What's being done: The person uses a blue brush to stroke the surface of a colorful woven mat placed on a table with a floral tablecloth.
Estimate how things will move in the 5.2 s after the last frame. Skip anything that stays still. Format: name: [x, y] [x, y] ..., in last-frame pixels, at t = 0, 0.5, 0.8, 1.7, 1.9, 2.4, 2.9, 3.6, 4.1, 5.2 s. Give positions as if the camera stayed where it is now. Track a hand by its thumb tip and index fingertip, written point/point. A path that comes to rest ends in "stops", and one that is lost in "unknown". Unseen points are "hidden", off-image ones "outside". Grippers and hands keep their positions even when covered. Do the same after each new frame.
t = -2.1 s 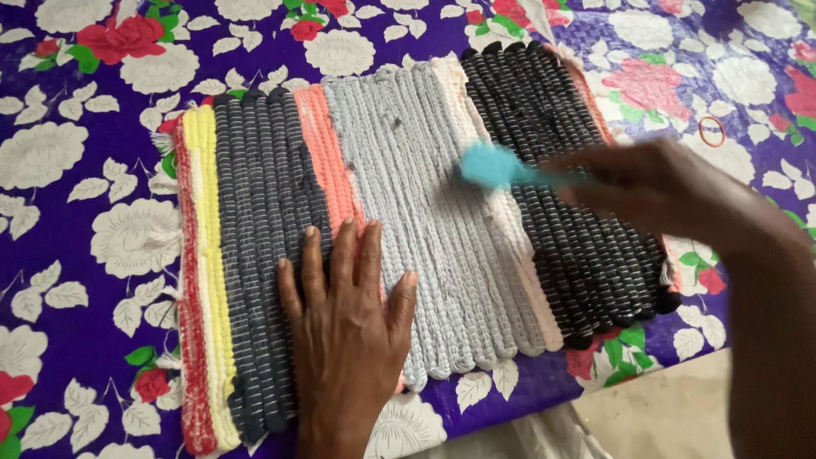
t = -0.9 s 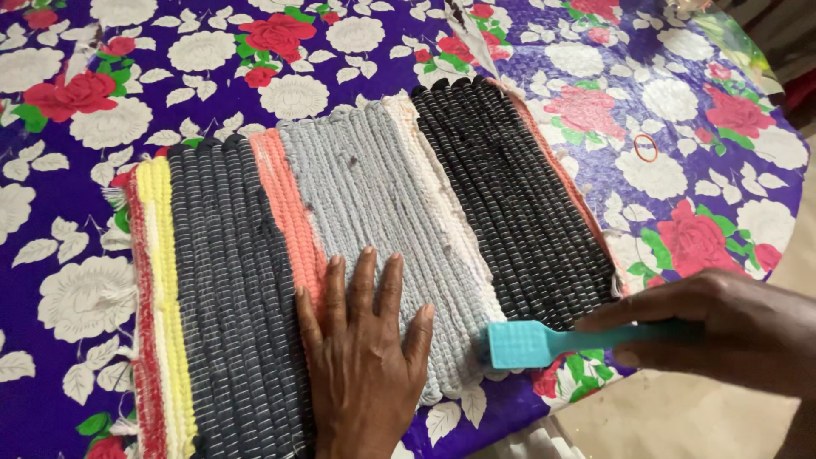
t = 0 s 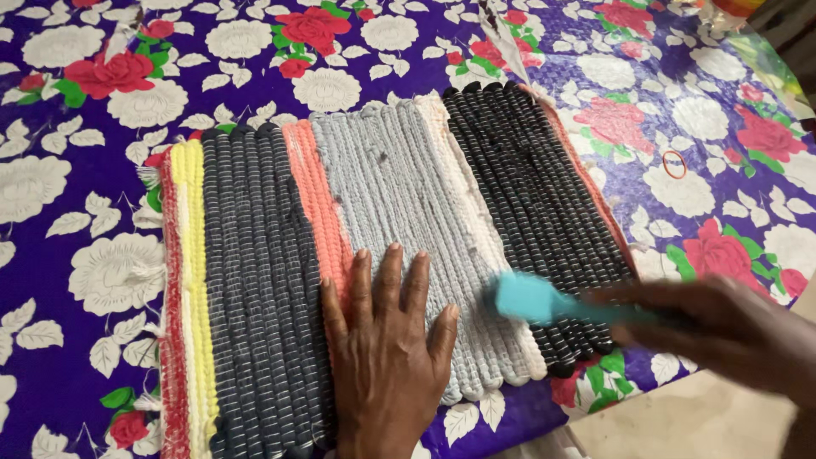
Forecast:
blue plastic brush: [543, 301] [448, 107] [464, 155] [405, 133] [460, 257] [403, 142] [426, 275] [325, 132] [384, 330] [279, 140]
left hand: [453, 309]/[416, 250] [453, 308]/[416, 254] [435, 305]/[393, 250] [391, 308]/[352, 259] [391, 311]/[354, 261] [385, 304]/[351, 258] [371, 303]/[342, 258] [309, 315]/[289, 268] [276, 327]/[274, 272] [245, 345]/[239, 285]
right hand: [617, 331]/[591, 299] [485, 134]/[475, 117] [507, 185]/[495, 163] [442, 156]/[434, 141] [530, 278]/[508, 254] [454, 162]/[443, 143] [502, 286]/[482, 275] [368, 149]/[358, 137] [471, 317]/[430, 314] [329, 151]/[319, 137]

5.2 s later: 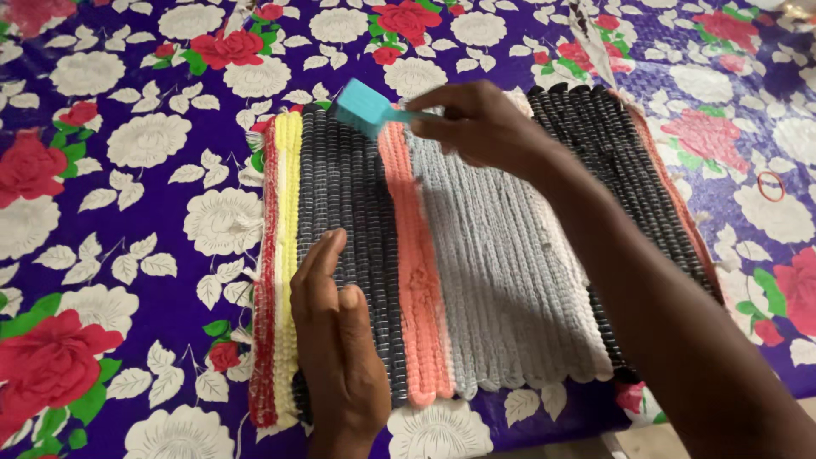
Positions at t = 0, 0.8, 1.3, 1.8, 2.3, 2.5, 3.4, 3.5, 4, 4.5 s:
blue plastic brush: [377, 111] [435, 134] [463, 299] [468, 100] [556, 355] [527, 142] [578, 128] [569, 102] [625, 335] [579, 80]
left hand: [345, 287]/[336, 236] [383, 318]/[376, 251] [379, 301]/[377, 245] [437, 305]/[415, 258] [434, 296]/[421, 252] [459, 295]/[437, 247] [502, 298]/[470, 250] [503, 296]/[472, 250] [511, 290]/[478, 246] [525, 286]/[496, 240]
right hand: [422, 125]/[412, 112] [496, 157]/[482, 141] [539, 287]/[497, 279] [502, 125]/[496, 111] [636, 345]/[591, 330] [594, 180]/[567, 163] [638, 160]/[619, 147] [605, 128]/[594, 114] [709, 337]/[688, 310] [616, 105]/[608, 87]

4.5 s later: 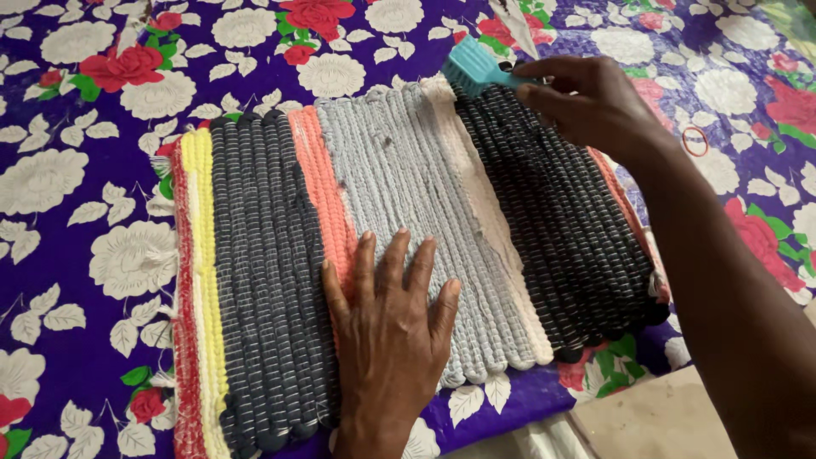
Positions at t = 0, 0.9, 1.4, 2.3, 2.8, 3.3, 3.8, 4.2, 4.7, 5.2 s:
blue plastic brush: [486, 70] [517, 89] [597, 278] [518, 98] [577, 211] [579, 159] [593, 138] [577, 171] [607, 256] [519, 229]
left hand: [455, 287]/[426, 243] [458, 290]/[428, 244] [463, 290]/[429, 234] [501, 288]/[471, 233] [518, 290]/[483, 226] [529, 286]/[493, 227] [551, 282]/[513, 222] [544, 283]/[510, 222] [519, 283]/[485, 231] [400, 279]/[361, 233]
right hand: [523, 91]/[516, 74] [556, 113]/[549, 99] [664, 315]/[654, 292] [547, 128]/[545, 111] [651, 260]/[633, 236] [624, 200]/[624, 178] [647, 187]/[652, 164] [617, 216]/[619, 197] [667, 298]/[657, 267] [583, 279]/[575, 246]

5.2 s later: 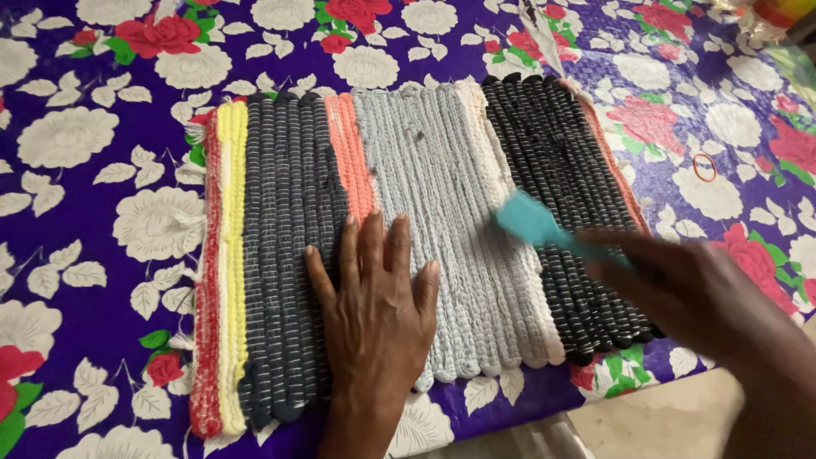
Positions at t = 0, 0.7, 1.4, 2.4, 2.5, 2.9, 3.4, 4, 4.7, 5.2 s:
blue plastic brush: [543, 227] [463, 75] [468, 103] [380, 106] [358, 118] [426, 342] [349, 124] [341, 127] [396, 205] [394, 173]
left hand: [433, 264]/[396, 217] [438, 263]/[398, 216] [439, 266]/[400, 218] [390, 253]/[347, 202] [380, 256]/[346, 201] [338, 273]/[319, 195] [312, 283]/[291, 209] [314, 291]/[298, 208] [337, 260]/[320, 201] [366, 252]/[342, 204]
right hand: [604, 278]/[596, 248] [487, 98]/[486, 85] [508, 133]/[503, 112] [410, 123]/[406, 110] [396, 135]/[391, 125] [506, 357]/[468, 336] [388, 146]/[380, 133] [395, 148]/[384, 133] [474, 225]/[446, 206] [459, 199]/[448, 183]

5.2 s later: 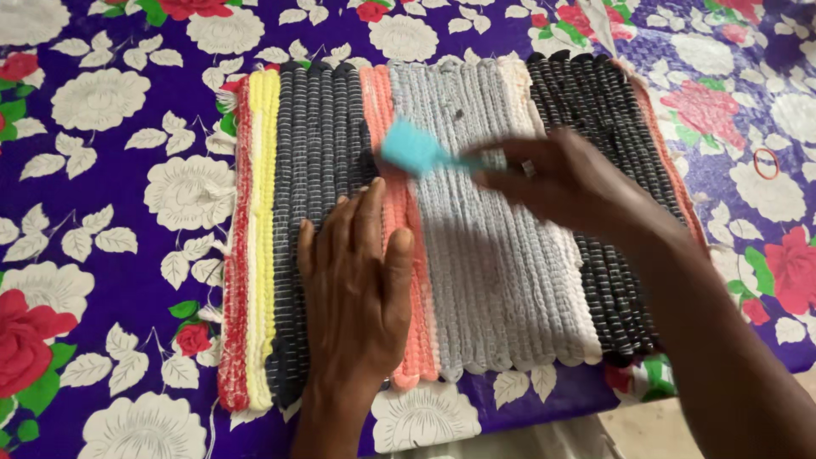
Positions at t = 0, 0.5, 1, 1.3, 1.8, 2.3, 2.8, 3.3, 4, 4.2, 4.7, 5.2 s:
blue plastic brush: [427, 153] [482, 123] [516, 264] [529, 167] [537, 235] [538, 122] [576, 289] [573, 82] [625, 154] [595, 82] [667, 346] [625, 114]
left hand: [399, 235]/[373, 183] [426, 242]/[395, 198] [435, 246]/[405, 205] [443, 251]/[402, 203] [450, 258]/[413, 205] stops
right hand: [494, 183]/[483, 167] [543, 154]/[523, 140] [603, 283]/[566, 263] [615, 204]/[582, 190] [621, 253]/[588, 240] [607, 160]/[586, 133] [671, 329]/[638, 298] [602, 112]/[598, 95] [711, 198]/[689, 186] [629, 113]/[627, 97] [730, 339]/[700, 313] [666, 156]/[660, 137]

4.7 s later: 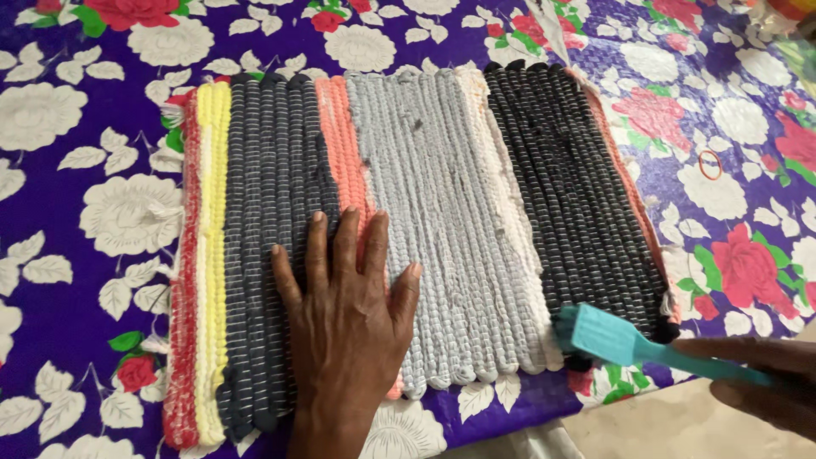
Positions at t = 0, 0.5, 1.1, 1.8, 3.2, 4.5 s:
blue plastic brush: [625, 342] [572, 124] [629, 236] [541, 292] [361, 194] [448, 278]
left hand: [414, 270]/[374, 217] [411, 270]/[374, 216] [410, 269]/[372, 216] [409, 266]/[368, 219] [343, 271]/[302, 213] [391, 270]/[350, 215]
right hand: [679, 331]/[652, 308] [610, 162]/[605, 144] [678, 285]/[649, 262] [628, 317]/[598, 285] [426, 230]/[403, 208] [531, 298]/[503, 276]

